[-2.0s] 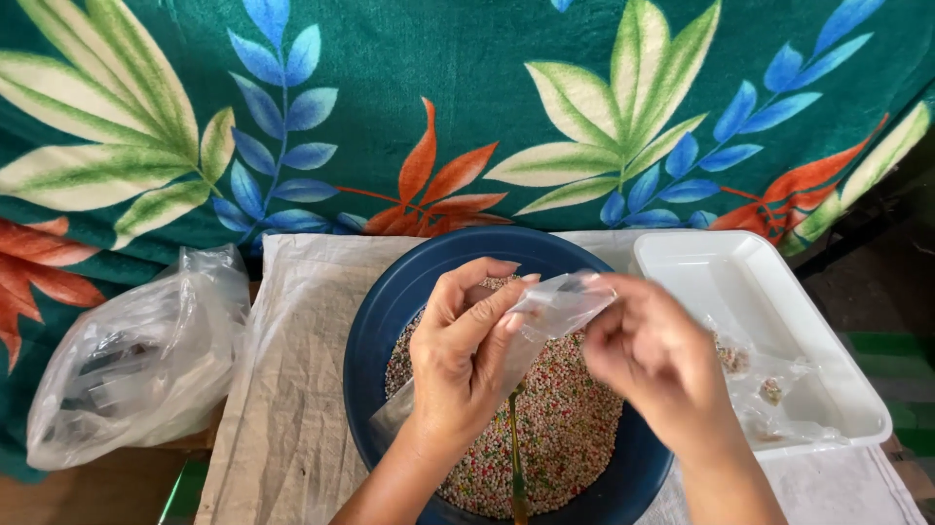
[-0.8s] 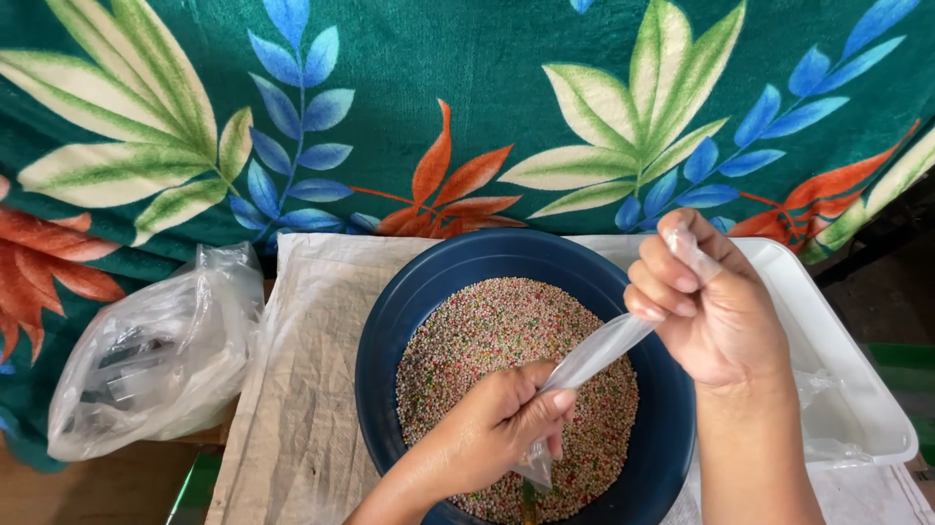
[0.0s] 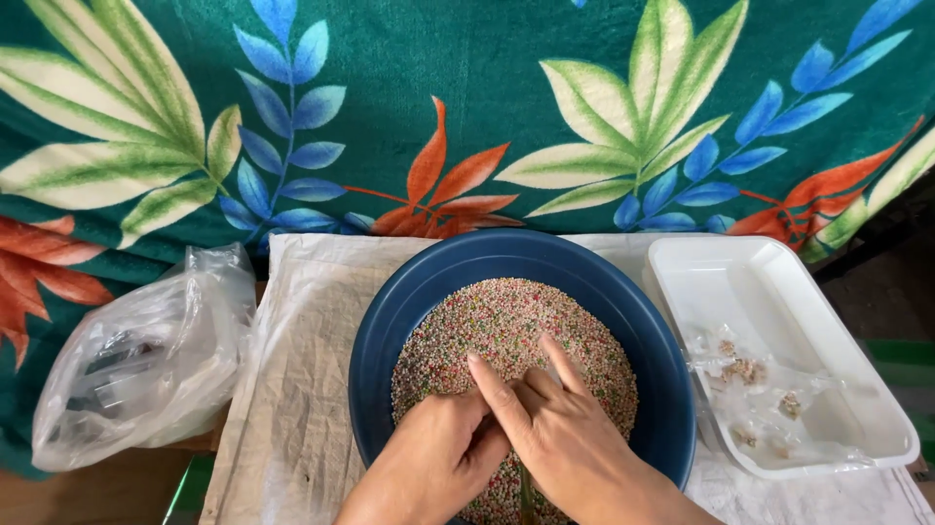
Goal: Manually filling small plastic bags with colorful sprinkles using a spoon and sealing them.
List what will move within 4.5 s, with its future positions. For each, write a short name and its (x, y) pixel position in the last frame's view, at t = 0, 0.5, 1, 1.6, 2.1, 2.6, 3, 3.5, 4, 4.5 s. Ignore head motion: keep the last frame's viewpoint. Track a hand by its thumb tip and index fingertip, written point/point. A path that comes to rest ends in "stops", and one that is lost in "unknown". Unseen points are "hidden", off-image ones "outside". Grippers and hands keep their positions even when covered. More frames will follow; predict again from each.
small clear plastic bag: (537, 383) (508, 395) (487, 447) (520, 400) (512, 391) (531, 405) (515, 396) (511, 399) (532, 414) (760, 341)
left hand: (497, 431)/(484, 441) (415, 375)/(403, 420) (520, 414)/(513, 401) (530, 407)/(532, 404) (520, 395)/(514, 401) (531, 429)/(525, 421) (534, 422)/(541, 407) (513, 415)/(510, 419) (541, 433)/(535, 426) (431, 398)/(434, 382)
right hand: (521, 419)/(471, 362) (608, 395)/(619, 414) unknown

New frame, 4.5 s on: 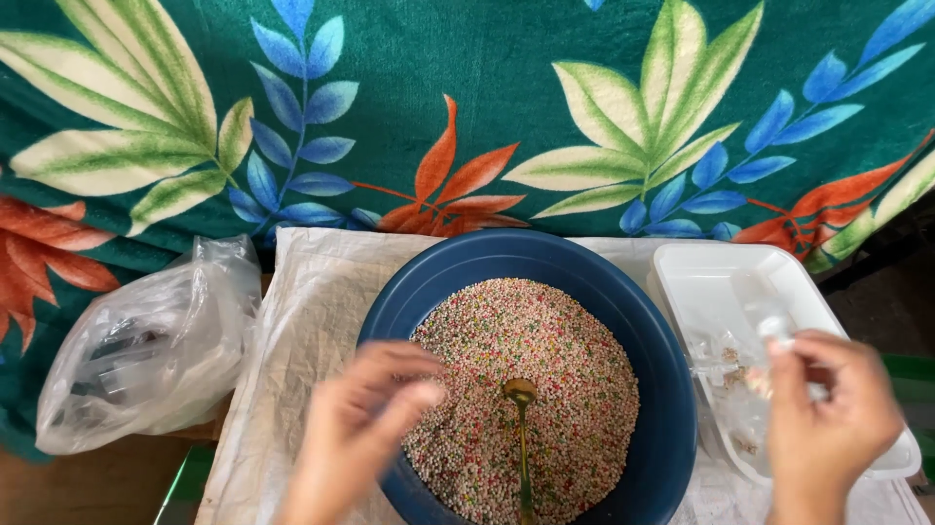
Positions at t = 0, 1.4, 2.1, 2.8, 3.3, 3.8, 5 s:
gold long-handled spoon: (523, 445) (587, 410) (561, 425) (537, 439) (553, 432) (567, 425) (682, 350)
small clear plastic bag: hidden (411, 251) (553, 409) (474, 416) (535, 446) (492, 410) (503, 419)
left hand: (437, 393)/(441, 378) (385, 275)/(388, 304) (549, 408)/(549, 403) (380, 330)/(356, 281) (563, 461)/(559, 361) (479, 388)/(491, 391) (502, 398)/(506, 406)
right hand: (773, 348)/(787, 347) (621, 421)/(601, 405) (629, 385)/(611, 379) (600, 524)/(562, 468) (565, 430)/(566, 452) (613, 394)/(586, 400) (813, 319)/(787, 312)

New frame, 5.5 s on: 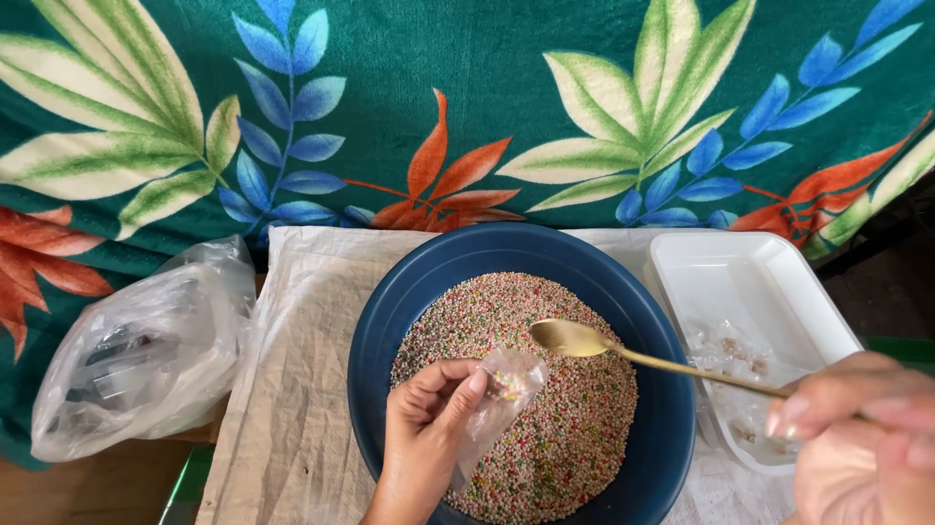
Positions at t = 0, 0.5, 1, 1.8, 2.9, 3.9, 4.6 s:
gold long-handled spoon: (679, 367) (583, 425) (689, 321) (549, 437) (532, 489) stops
small clear plastic bag: (494, 405) (491, 421) (494, 417) (496, 376) (601, 339) (504, 427) (543, 409)
left hand: (481, 379)/(490, 374) (483, 385)/(491, 388) (488, 387)/(496, 385) (485, 359)/(493, 350) (538, 387)/(537, 429) (490, 417)/(478, 447) (527, 375)/(532, 369)
right hand: (883, 421)/(832, 392) (635, 390)/(617, 390) (824, 306)/(802, 291) outside/(531, 523) (734, 237)/(755, 244) (521, 444)/(500, 397) (573, 457)/(560, 478)

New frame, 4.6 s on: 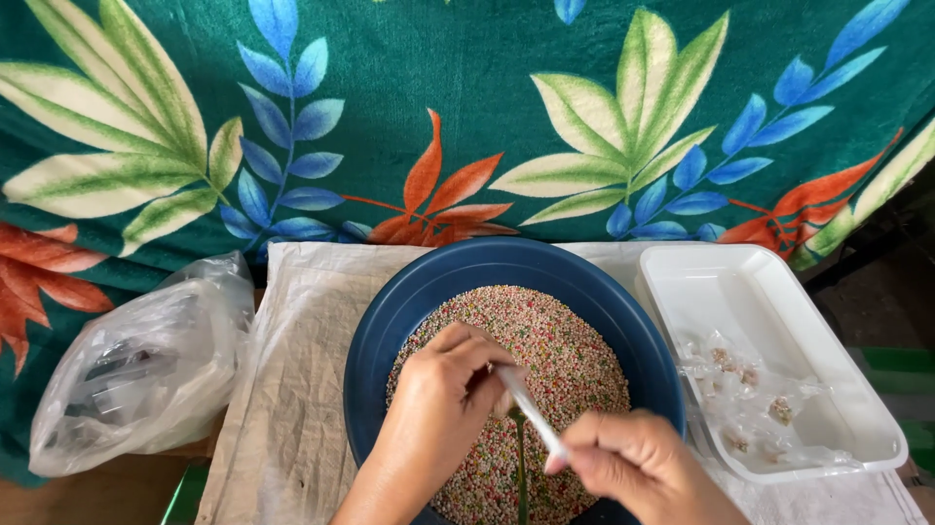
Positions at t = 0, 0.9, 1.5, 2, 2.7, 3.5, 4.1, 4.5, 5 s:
small clear plastic bag: (532, 413) (506, 375) (519, 383) (516, 384) (508, 392) (498, 397) (502, 399) (516, 407) (520, 428)
left hand: (516, 379)/(521, 373) (513, 381)/(509, 380) (518, 395)/(515, 392) (525, 403)/(521, 390) (532, 428)/(519, 389) (496, 424)/(505, 397) (512, 424)/(511, 387) (524, 431)/(517, 393) (501, 432)/(514, 423)
right hand: (561, 459)/(550, 481) (506, 424)/(511, 406) (534, 397)/(535, 395) (534, 401)/(524, 390) (532, 402)/(534, 407) (527, 410)/(528, 418) (521, 420)/(525, 416) (545, 400)/(564, 392) (543, 424)/(547, 413)

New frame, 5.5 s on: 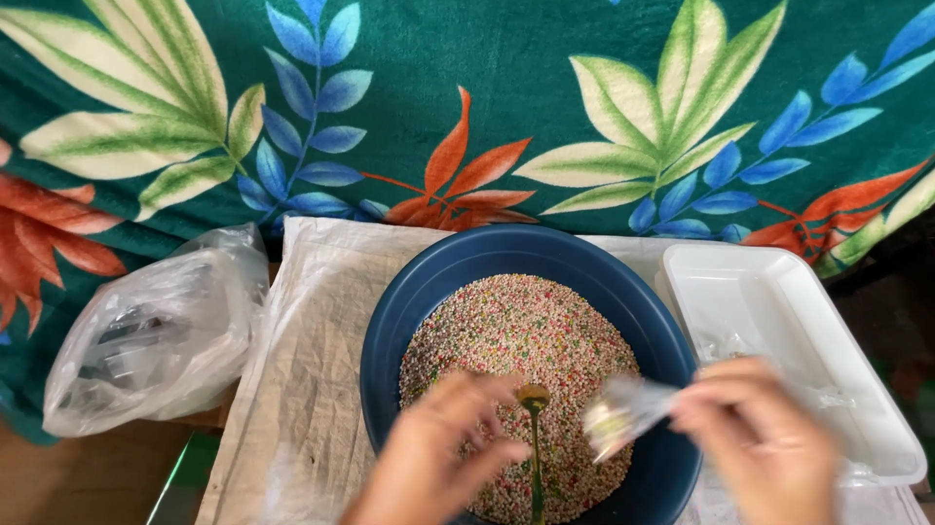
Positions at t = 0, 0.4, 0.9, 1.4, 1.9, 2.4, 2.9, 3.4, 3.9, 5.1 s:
gold long-handled spoon: (536, 449) (536, 449) (533, 428) (534, 427) (543, 467) (543, 467) (543, 467) (543, 467) (543, 467) (691, 318)
small clear plastic bag: hidden hidden hidden (301, 329) (515, 411) (559, 417) (529, 439) (467, 416) (444, 409) (477, 435)
left hand: (517, 445)/(517, 384) (145, 332)/(151, 327) (163, 317)/(182, 319) (306, 283)/(287, 265) (513, 354)/(505, 309) (522, 390)/(515, 317) (478, 392)/(492, 415) (447, 375)/(460, 367) (466, 357)/(450, 375) (519, 402)/(507, 391)
right hand: (684, 403)/(688, 406) (725, 396)/(729, 384) (518, 502)/(512, 478) (516, 485)/(503, 452) (521, 393)/(515, 383) (548, 386)/(544, 393) (511, 435)/(491, 393) (495, 453)/(471, 400) (530, 506)/(532, 500) (791, 301)/(786, 283)

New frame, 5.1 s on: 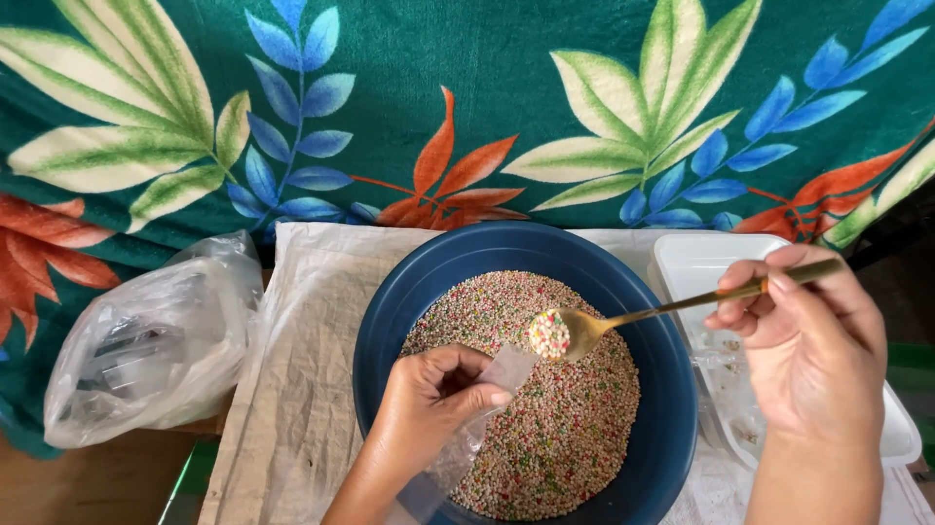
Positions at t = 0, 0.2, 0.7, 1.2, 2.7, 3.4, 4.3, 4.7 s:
gold long-handled spoon: (672, 306) (672, 294) (670, 300) (686, 318) (536, 430) (527, 468) stops
small clear plastic bag: (470, 430) (467, 434) (469, 432) (460, 428) (477, 409) (526, 381) (624, 333) (543, 373)
left hand: (510, 396)/(499, 386) (510, 405)/(499, 384) (508, 400)/(500, 385) (511, 379)/(511, 366) (530, 342)/(524, 289) (541, 387)/(527, 317) (543, 385)/(537, 419) (566, 398)/(566, 373)
right hand: (774, 285)/(768, 268) (774, 265)/(767, 251) (774, 272)/(770, 257) (786, 313)/(781, 296) (530, 512)/(510, 498) (579, 326)/(578, 331) (727, 256)/(728, 263) (571, 331)/(572, 343)

